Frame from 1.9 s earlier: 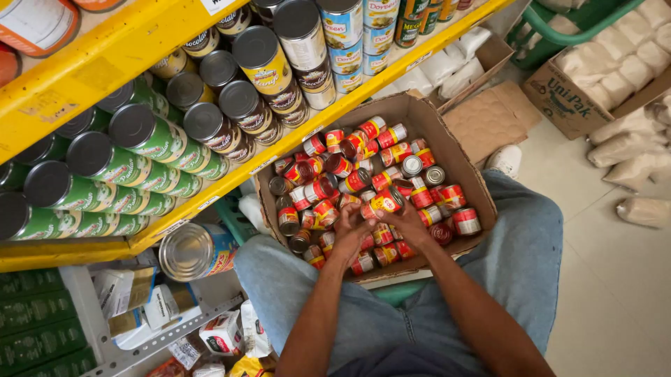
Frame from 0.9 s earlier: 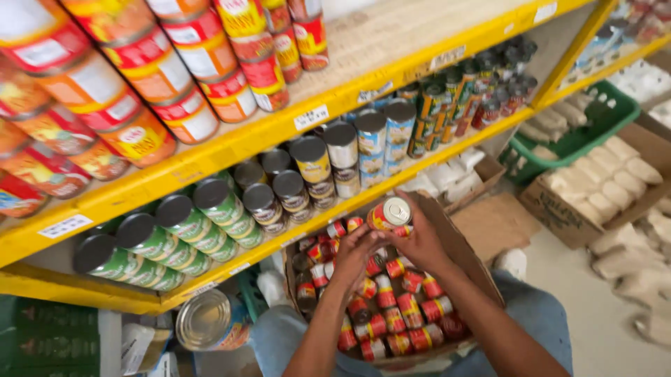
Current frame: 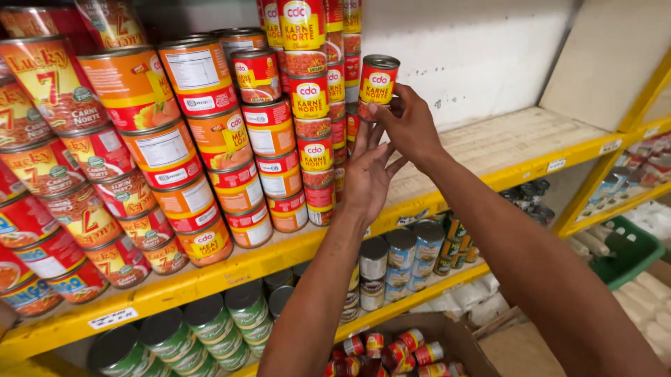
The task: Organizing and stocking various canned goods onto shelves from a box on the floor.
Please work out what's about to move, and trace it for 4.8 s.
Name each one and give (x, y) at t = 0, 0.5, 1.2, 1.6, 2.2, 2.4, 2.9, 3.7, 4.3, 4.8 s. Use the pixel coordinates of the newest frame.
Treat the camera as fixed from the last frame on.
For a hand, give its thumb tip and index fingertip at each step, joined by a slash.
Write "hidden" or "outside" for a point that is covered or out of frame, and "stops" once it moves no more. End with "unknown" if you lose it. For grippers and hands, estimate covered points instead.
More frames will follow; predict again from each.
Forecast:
red and yellow Karne Norte can: (377, 86) (357, 80) (360, 99) stops
left hand: (383, 146)/(371, 111) (377, 146)/(366, 114) (388, 195)/(389, 164) (371, 257)/(385, 247) outside outside outside outside outside outside
right hand: (371, 107)/(379, 87) (358, 107)/(365, 92) (385, 156)/(388, 149) (390, 244)/(386, 237) (391, 366)/(386, 358) outside outside outside outside outside

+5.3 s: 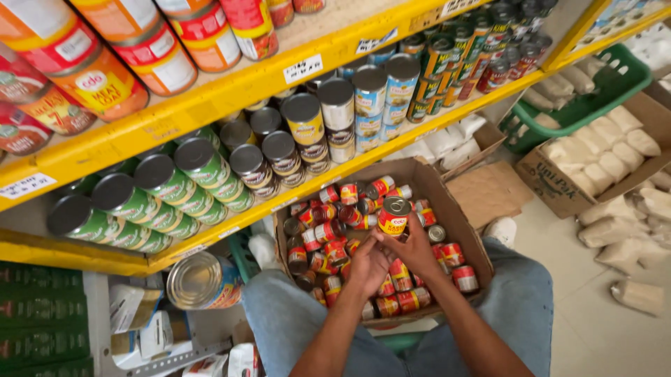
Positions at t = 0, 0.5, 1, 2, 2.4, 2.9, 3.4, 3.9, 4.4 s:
red and yellow Karne Norte can: (393, 218) (402, 141) outside outside outside outside hidden hidden hidden
left hand: (374, 232)/(382, 230) (366, 165)/(375, 165) (352, 19)/outside outside outside outside (362, 188)/(369, 182) (356, 249)/(363, 247) (355, 250)/(362, 251)
right hand: (378, 234)/(390, 211) (383, 172)/(391, 143) outside outside outside outside (394, 134)/(392, 130) (398, 173)/(399, 163) (377, 198)/(372, 178)

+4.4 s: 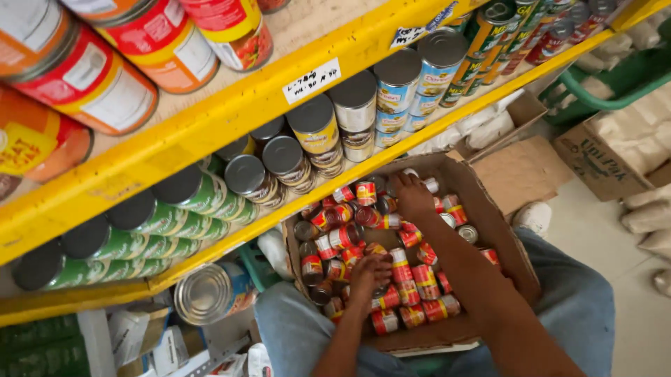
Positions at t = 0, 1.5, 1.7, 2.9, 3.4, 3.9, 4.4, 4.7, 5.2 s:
red and yellow Karne Norte can: (404, 178) (429, 161) (418, 76) outside hidden hidden hidden hidden hidden
left hand: (375, 259)/(382, 259) (386, 183)/(398, 165) (366, 147)/(371, 101) (362, 132)/(301, 46) (349, 219)/(355, 208) (360, 264)/(364, 263) stops
right hand: (399, 199)/(393, 177) (411, 197)/(434, 140) (386, 132)/(422, 38) (317, 44)/outside (378, 162)/(375, 118) (378, 237)/(370, 217) (341, 224)/(331, 205) (322, 231)/(318, 211) (316, 225)/(318, 208)

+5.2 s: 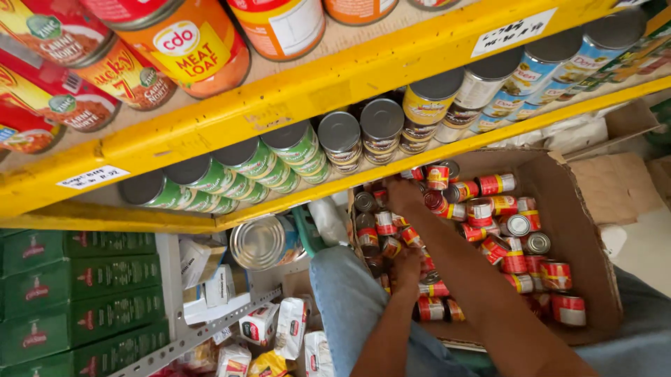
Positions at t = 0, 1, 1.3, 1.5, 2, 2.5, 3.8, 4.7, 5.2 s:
red and yellow Karne Norte can: (461, 192) (460, 182) (451, 185) (450, 187) (423, 233) (460, 245) outside hidden hidden
left hand: (418, 250)/(421, 253) (428, 240)/(434, 240) (431, 241)/(435, 238) (432, 241)/(434, 239) (434, 232)/(427, 224) (438, 255)/(463, 262) outside outside (529, 108)/(553, 71)
right hand: (383, 200)/(388, 183) (470, 186)/(474, 171) (454, 193)/(456, 171) (456, 192)/(456, 171) (434, 249)/(437, 221) (456, 268)/(458, 246) outside outside (657, 34)/outside

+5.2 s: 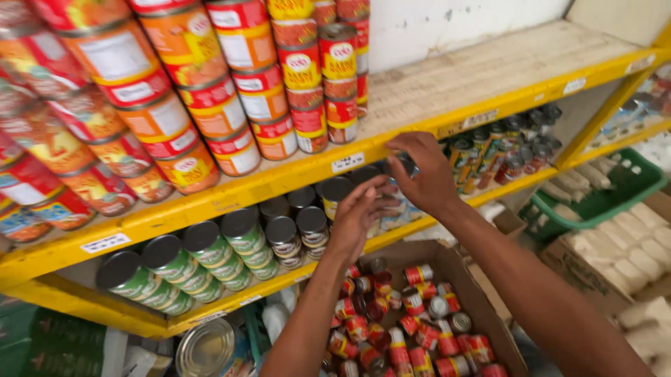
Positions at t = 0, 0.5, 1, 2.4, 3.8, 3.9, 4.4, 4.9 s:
red and yellow Karne Norte can: (418, 274) (418, 274) (416, 281) (414, 304) (373, 12) outside outside (335, 17)
left hand: (370, 191)/(381, 176) (386, 302)/(392, 301) (388, 341)/(393, 340) (413, 324)/(412, 319) (358, 90)/(360, 60) (355, 78)/(352, 47) (346, 76)/(332, 51) (381, 141)/(365, 107)
right hand: (392, 159)/(392, 145) (456, 202)/(454, 196) (427, 273)/(425, 265) (419, 295)/(416, 289) (359, 55)/(371, 8) (345, 40)/outside (328, 34)/(341, 14) (378, 109)/(381, 84)

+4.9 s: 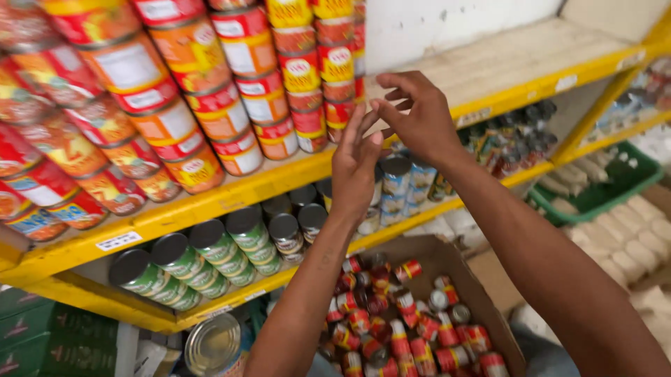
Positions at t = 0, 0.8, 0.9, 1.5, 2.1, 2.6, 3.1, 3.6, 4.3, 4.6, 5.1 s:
red and yellow Karne Norte can: (408, 270) (408, 270) (408, 270) (405, 264) (422, 258) (417, 267) (422, 271) (418, 220) outside outside outside
left hand: (378, 135)/(363, 103) (398, 290)/(400, 296) (398, 314)/(401, 317) (405, 339)/(408, 336) (407, 326)/(408, 321) (409, 281)/(410, 273) (411, 290)/(416, 284) (404, 245)/(410, 237) (357, 19)/outside (357, 6)/outside (358, 15)/outside
right hand: (375, 105)/(378, 81) (429, 237)/(429, 229) (430, 245)/(430, 236) (404, 281)/(405, 253) (422, 268)/(429, 247) (421, 278)/(426, 244) (429, 281)/(425, 256) (414, 243)/(419, 210) outside outside outside

